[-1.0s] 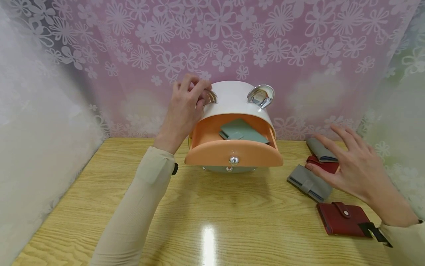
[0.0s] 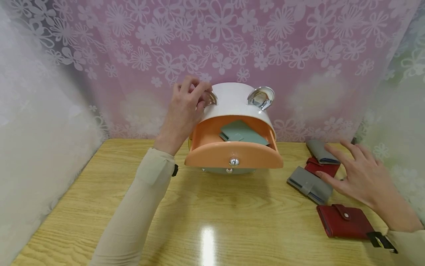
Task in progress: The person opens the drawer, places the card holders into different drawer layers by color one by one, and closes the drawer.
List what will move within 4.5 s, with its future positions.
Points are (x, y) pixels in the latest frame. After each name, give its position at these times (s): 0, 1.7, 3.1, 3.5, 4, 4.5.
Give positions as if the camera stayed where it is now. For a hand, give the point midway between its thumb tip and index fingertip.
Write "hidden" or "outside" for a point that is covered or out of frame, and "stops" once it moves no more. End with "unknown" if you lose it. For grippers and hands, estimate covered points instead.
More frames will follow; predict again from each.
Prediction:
mint green card holder: hidden (354, 185) (357, 167) (348, 163) (347, 165) (342, 156)
right hand: (324, 161) (353, 186) (353, 166) (350, 161) (353, 164) (351, 154)

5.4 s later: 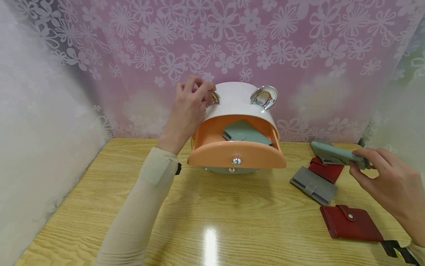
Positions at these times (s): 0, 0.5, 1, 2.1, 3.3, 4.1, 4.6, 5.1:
mint green card holder: (340, 154) (336, 151) (330, 149) (320, 148) (277, 139) (262, 140) (256, 140) (249, 140)
right hand: (357, 159) (358, 159) (354, 157) (349, 155) (307, 147) (291, 144) (286, 142) (279, 141)

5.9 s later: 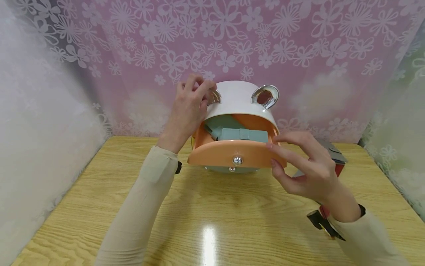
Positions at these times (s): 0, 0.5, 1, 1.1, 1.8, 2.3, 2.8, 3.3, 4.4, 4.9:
orange drawer: (237, 151) (237, 151) (237, 151) (237, 151) (237, 150) (237, 146) (236, 144) (237, 142) (237, 136) (237, 131)
right hand: (274, 155) (252, 175) (246, 170) (245, 169) (245, 166) (243, 161) (242, 157) (242, 154) (239, 147) (239, 143)

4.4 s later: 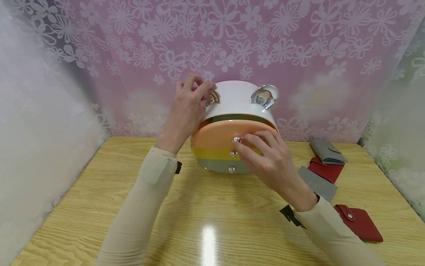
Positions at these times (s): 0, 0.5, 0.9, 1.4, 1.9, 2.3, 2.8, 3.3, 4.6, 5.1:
right hand: (239, 147) (239, 143) (239, 140) (239, 138) (237, 154) (233, 159) (235, 157) (234, 158) (234, 166) (234, 168)

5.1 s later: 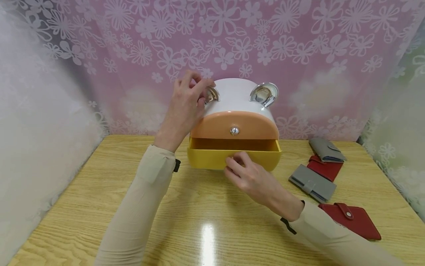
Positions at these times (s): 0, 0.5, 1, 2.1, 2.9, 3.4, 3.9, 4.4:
yellow drawer: (234, 156) (234, 158) (234, 160) (234, 165) (235, 167) stops
right hand: (233, 167) (232, 171) (233, 175) (233, 184) (234, 189) (234, 191) (239, 190) (253, 187)

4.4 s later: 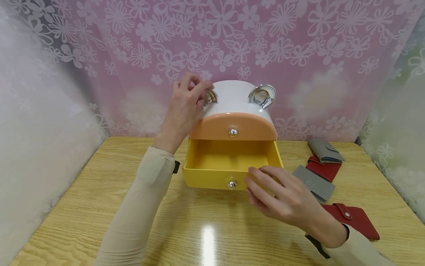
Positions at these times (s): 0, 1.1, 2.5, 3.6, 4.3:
gray card holder: (314, 183) (314, 183) (314, 183) (304, 181) (307, 179)
right hand: (251, 186) (277, 170) (298, 172) (301, 183) (306, 180)

